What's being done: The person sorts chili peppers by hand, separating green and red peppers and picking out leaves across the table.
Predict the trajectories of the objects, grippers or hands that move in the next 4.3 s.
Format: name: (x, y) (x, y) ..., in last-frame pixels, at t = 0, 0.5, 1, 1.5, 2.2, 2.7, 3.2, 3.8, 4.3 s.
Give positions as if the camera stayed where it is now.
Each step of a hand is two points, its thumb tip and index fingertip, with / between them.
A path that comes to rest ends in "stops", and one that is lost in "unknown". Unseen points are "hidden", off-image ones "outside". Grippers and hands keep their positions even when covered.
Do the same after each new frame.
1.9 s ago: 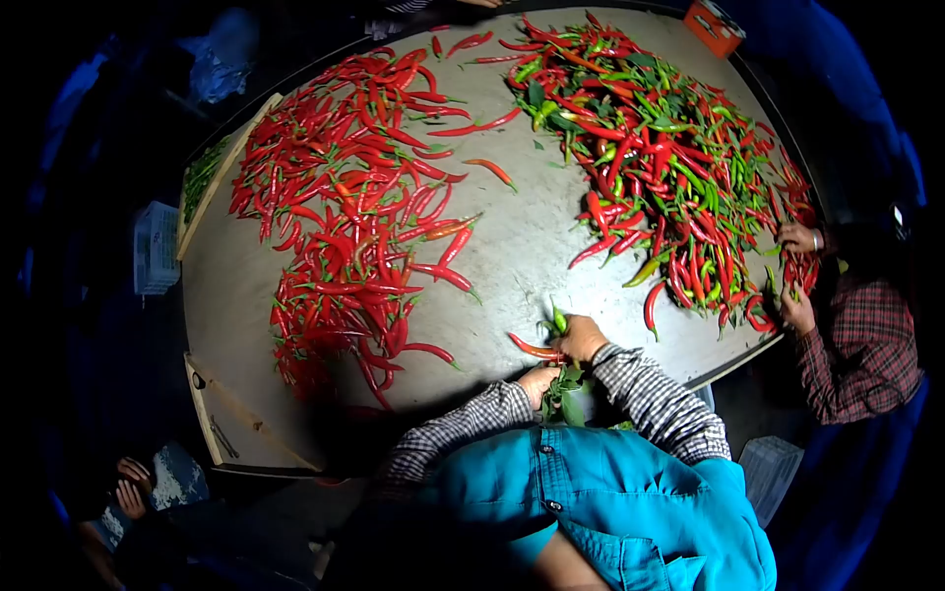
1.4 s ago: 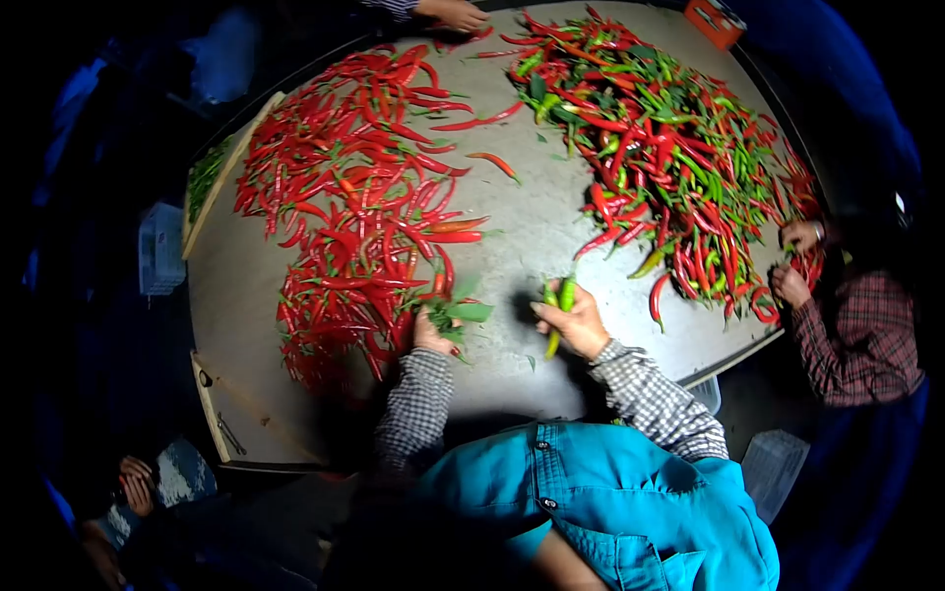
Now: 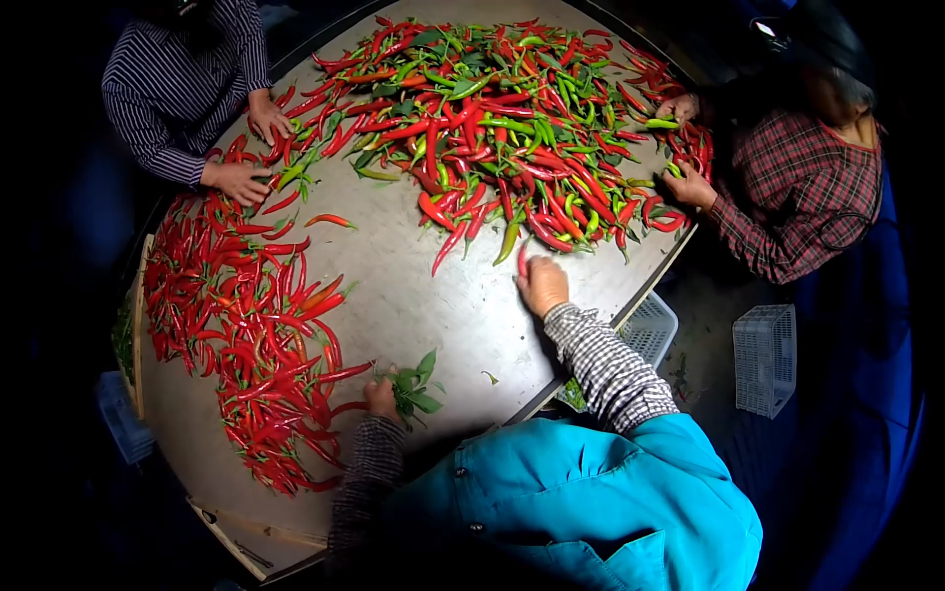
pair of red peppers: hidden (532, 232) (429, 309) (397, 318) stops
yellow-green pepper: (508, 241) (508, 241) (508, 241) (466, 286) (496, 235) (527, 272) hidden hidden hidden
handful of green peppers: hidden hidden hidden hidden hidden hidden (498, 272) (494, 231) (453, 272)
right hand: (520, 282)/(530, 273) (536, 246)/(543, 235) (442, 318)/(441, 302) (491, 279)/(483, 270) (500, 259)/(501, 241) (529, 286)/(521, 271) (505, 273)/(502, 254) (490, 248)/(497, 236) (466, 282)/(458, 255)

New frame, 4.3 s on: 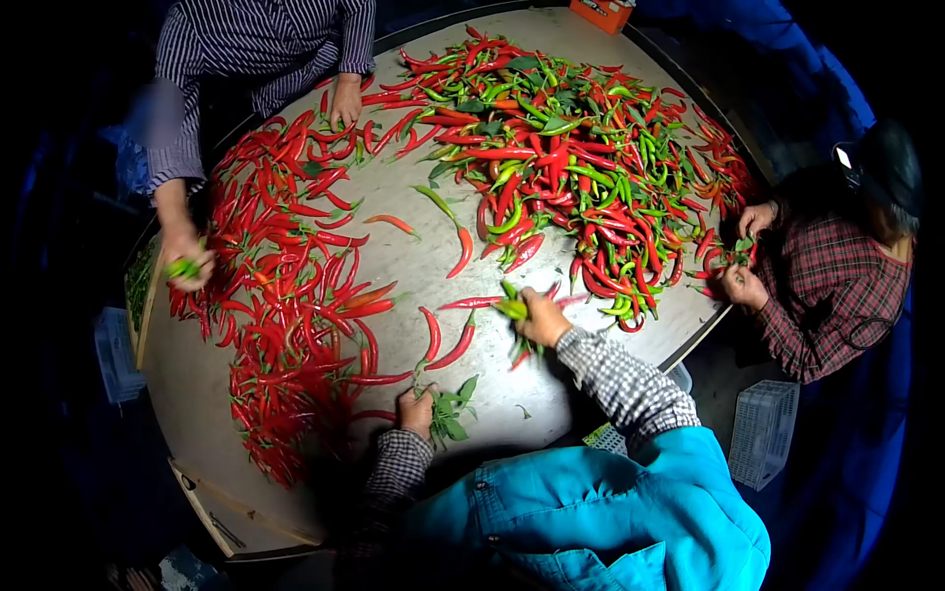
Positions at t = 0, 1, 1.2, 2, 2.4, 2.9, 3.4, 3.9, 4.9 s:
handful of green peppers: (512, 306) (548, 283) (602, 330) hidden hidden hidden hidden hidden hidden
long red pepper: hidden hidden hidden hidden hidden (546, 366) (539, 375) (509, 409) (509, 409)
right hand: (523, 319)/(520, 291) (533, 295)/(545, 276) (607, 325)/(605, 308) (676, 348)/(680, 344) (611, 293)/(640, 277) (617, 324)/(641, 293) (597, 319)/(609, 306) (662, 300)/(661, 294) (647, 341)/(653, 329)

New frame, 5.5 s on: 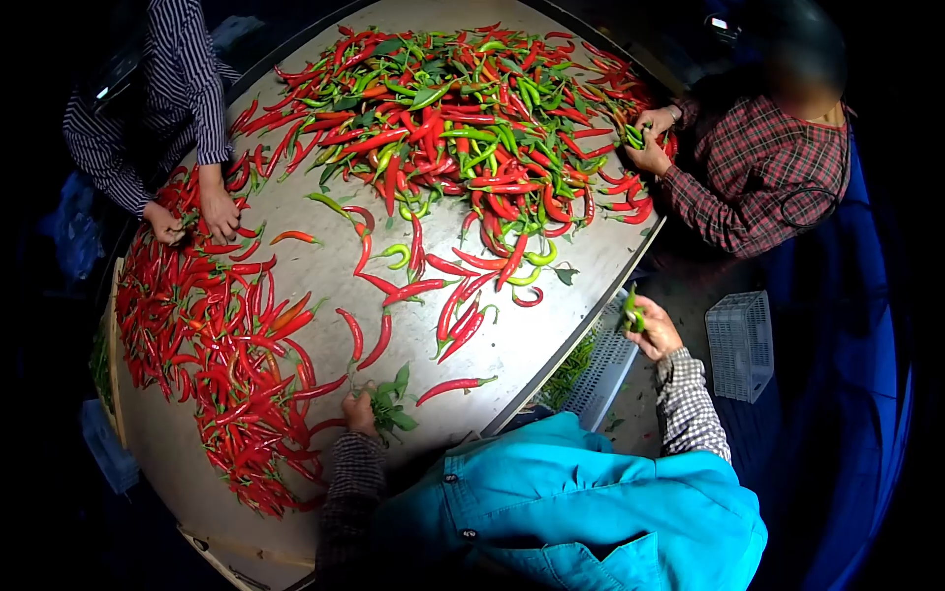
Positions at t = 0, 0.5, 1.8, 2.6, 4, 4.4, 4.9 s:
bunch of green leaves: (390, 405) (389, 404) (407, 399) (459, 405) (458, 421) (470, 413) (493, 417)
pair of light green peppers: (534, 264) (534, 264) (534, 286) (472, 384) (503, 319) (539, 350) (597, 379)
left hand: (369, 384)/(370, 385) (369, 382)/(370, 387) (394, 380)/(396, 374) (432, 364)/(443, 376) (451, 392)/(454, 391) (470, 377)/(472, 374) (506, 383)/(511, 359)
right hand: (630, 313)/(624, 302) (588, 282)/(587, 276) (527, 276)/(529, 271) (461, 397)/(457, 383) (494, 325)/(496, 317) (527, 344)/(528, 338) (582, 382)/(583, 372)

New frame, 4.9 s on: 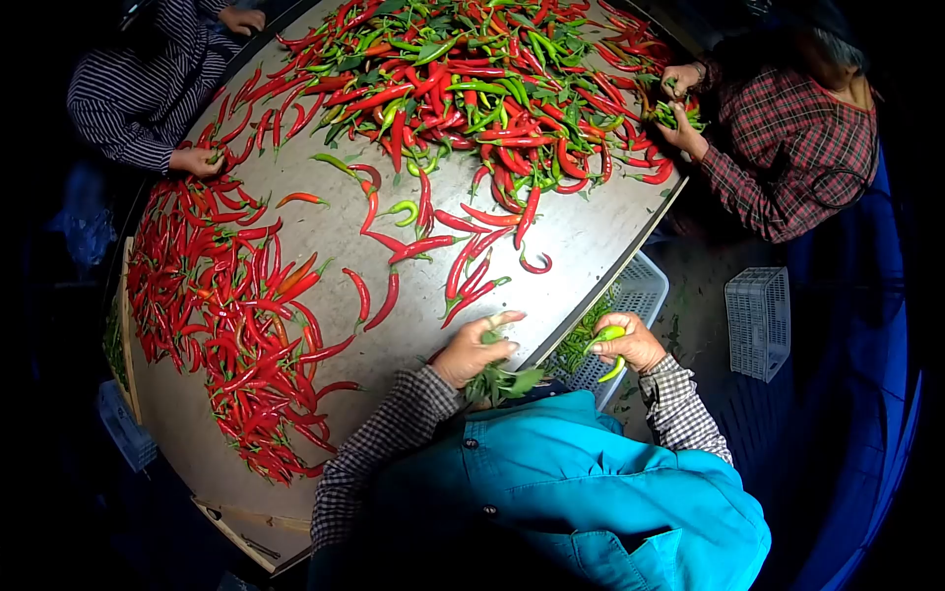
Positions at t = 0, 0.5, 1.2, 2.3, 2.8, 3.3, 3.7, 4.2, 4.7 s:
bunch of green leaves: (499, 383) (472, 387) (457, 359) (394, 376) (394, 376) (391, 375) (405, 335) (401, 378) (397, 378)
long red pepper: (471, 345) (469, 345) (426, 320) (433, 360) stops
curled light green pepper: (408, 210) (408, 210) (408, 210) (408, 210) (408, 210) (408, 210) (408, 210) (390, 228) (392, 188)
handful of green peppers: hidden hidden hidden (503, 254) (498, 255) (469, 237) (419, 285) (391, 228) (391, 187)
left hand: (513, 347)/(520, 321) (474, 343)/(475, 355) (433, 331)/(445, 331) (366, 356)/(376, 360) (369, 356)/(376, 361) (378, 348)/(383, 351) (371, 320)/(381, 321) (375, 360)/(376, 354) (377, 359)/(380, 356)
right hand: (594, 349)/(595, 339) (598, 354)/(594, 339) (514, 220)/(532, 195) (518, 199)/(509, 186) (509, 257)/(497, 241) (467, 227)/(461, 218) (405, 281)/(400, 272) (395, 223)/(398, 207) (387, 194)/(401, 177)

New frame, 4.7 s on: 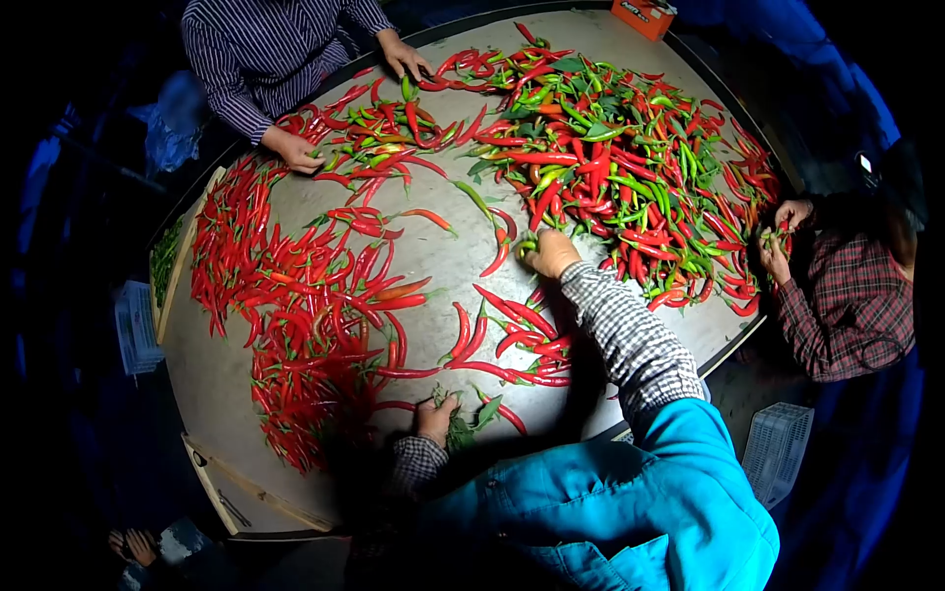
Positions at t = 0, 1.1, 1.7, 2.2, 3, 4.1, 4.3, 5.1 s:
bunch of green leaves: (467, 421) (448, 401) (472, 419) (465, 424) (488, 455) (409, 388) (393, 404) (469, 415)
handful of green peppers: (527, 247) hidden (527, 314) (660, 427) hidden hidden hidden hidden
long green pepper: (474, 197) hidden (523, 291) (657, 403) hidden hidden hidden hidden
cluster of red peppers: (529, 332) (529, 332) (529, 332) (529, 332) (529, 332) (430, 312) (440, 301) (440, 301)
short red pepper: hidden hidden (541, 278) (541, 278) (541, 278) (541, 278) (494, 328) hidden
left hand: (455, 398)/(457, 395) (455, 396)/(457, 400) (456, 394)/(458, 393) (454, 396)/(453, 394) (476, 421)/(478, 423) (384, 372)/(391, 376) (370, 394)/(380, 389) (459, 395)/(456, 396)
right hand: (525, 253)/(540, 240) (455, 222)/(459, 216) (522, 318)/(520, 305) (663, 417)/(653, 407) (617, 404)/(628, 384) (474, 338)/(455, 317) (525, 306)/(523, 293) (624, 266)/(646, 245)

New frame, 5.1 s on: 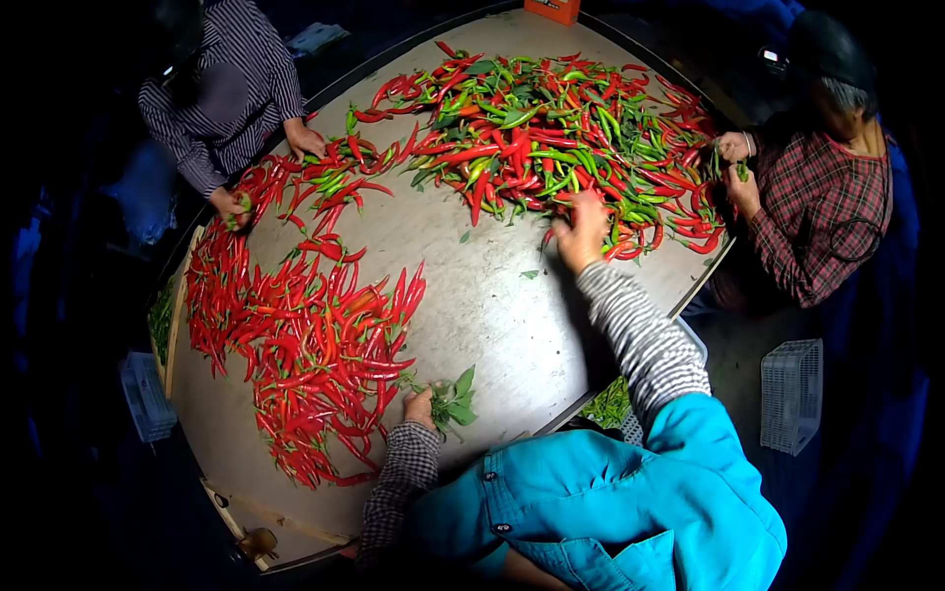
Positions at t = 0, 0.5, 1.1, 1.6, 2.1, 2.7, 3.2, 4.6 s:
bunch of green leaves: (450, 400) (452, 400) (452, 404) (453, 405) (462, 399) (483, 381) (482, 382) (455, 400)
handful of red peppers: hidden (543, 235) (478, 266) (472, 278) (470, 279) (470, 279) (470, 279) hidden
bright green pepper: hidden hidden (496, 280) (497, 300) (495, 315) (472, 337) (477, 341) (482, 282)
left hand: (437, 383)/(435, 384) (441, 381)/(438, 383) (438, 383)/(436, 381) (439, 384)/(435, 383) (454, 378)/(453, 374) (469, 354)/(468, 351) (478, 363)/(476, 360) (442, 387)/(440, 385)
right hand: (555, 226)/(569, 202) (547, 266)/(554, 231) (489, 330)/(476, 319) (512, 289)/(503, 279) (504, 330)/(504, 321) (509, 361)/(494, 347) (494, 333)/(497, 341) (496, 291)/(487, 277)

